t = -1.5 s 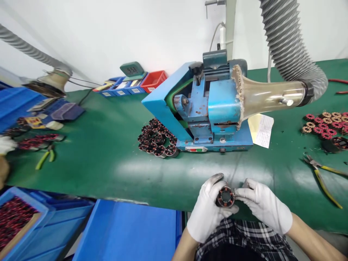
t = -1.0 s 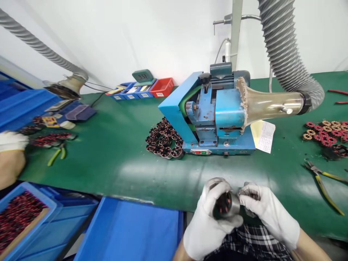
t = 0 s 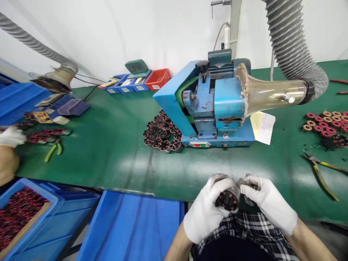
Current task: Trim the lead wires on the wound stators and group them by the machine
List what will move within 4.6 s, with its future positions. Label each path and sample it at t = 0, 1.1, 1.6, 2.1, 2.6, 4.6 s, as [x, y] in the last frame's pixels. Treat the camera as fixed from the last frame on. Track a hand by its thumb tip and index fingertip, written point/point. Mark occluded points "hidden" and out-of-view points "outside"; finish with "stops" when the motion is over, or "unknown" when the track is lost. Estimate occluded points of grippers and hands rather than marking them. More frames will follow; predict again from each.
black stator with copper windings: [228, 200] [222, 187] [222, 187] [224, 189] [236, 191] [255, 208]
yellow-handled cutting pliers: [320, 168] [320, 168] [320, 168] [320, 168] hidden [270, 217]
left hand: [229, 206]/[236, 190] [230, 198]/[227, 178] [229, 198]/[226, 178] [230, 200]/[225, 179] [243, 194]/[242, 188] [250, 202]/[257, 202]
right hand: [238, 185]/[244, 196] [237, 173]/[234, 168] [225, 176]/[225, 172] [277, 168]/[278, 169] unknown

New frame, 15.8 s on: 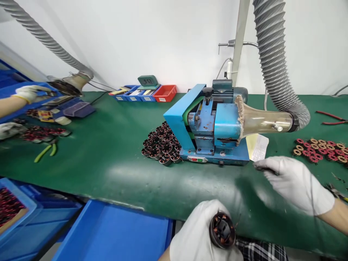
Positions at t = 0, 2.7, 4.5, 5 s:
black stator with copper windings: [222, 230] [227, 197] [230, 194] [231, 195]
left hand: [228, 235]/[224, 226] [231, 208]/[227, 178] [234, 204]/[232, 177] [237, 203]/[233, 177]

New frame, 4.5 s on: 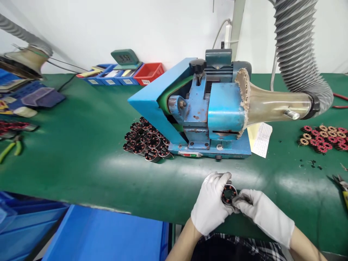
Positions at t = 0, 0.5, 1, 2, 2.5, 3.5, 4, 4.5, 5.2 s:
black stator with copper windings: [229, 194] [230, 195] [230, 196] [229, 198] [226, 197] [227, 197] [231, 199] [236, 202] [238, 200]
left hand: [233, 204]/[232, 176] [237, 203]/[233, 176] [240, 207]/[233, 180] [236, 208]/[235, 183] [233, 206]/[230, 191] [234, 209]/[229, 177] [276, 240]/[253, 179] [250, 225]/[240, 174] [232, 205]/[240, 199]
right hand: [236, 203]/[241, 211] [242, 193]/[233, 192] [256, 178]/[253, 184] [238, 191]/[236, 193] [233, 208]/[225, 207] [251, 171]/[247, 172] [239, 198]/[235, 196] [239, 200]/[227, 187] [241, 194]/[245, 207]

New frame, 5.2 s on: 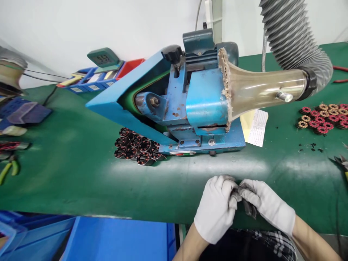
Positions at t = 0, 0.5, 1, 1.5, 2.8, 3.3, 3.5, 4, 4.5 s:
black stator with copper windings: [235, 194] hidden hidden hidden [228, 197] [228, 203] [236, 210] [231, 218] [223, 194]
left hand: [230, 199]/[238, 192] [231, 196]/[239, 195] [232, 193]/[239, 194] [233, 191]/[239, 192] [233, 199]/[233, 183] [235, 219]/[242, 214] [234, 215]/[238, 192] [237, 229]/[247, 219] [226, 200]/[228, 186]
right hand: [238, 188]/[243, 200] [248, 183]/[250, 193] [257, 176]/[254, 176] [246, 189]/[240, 182] [248, 187]/[238, 193] [253, 197]/[246, 205] [251, 200]/[248, 210] [247, 198]/[249, 209] [232, 185]/[231, 197]

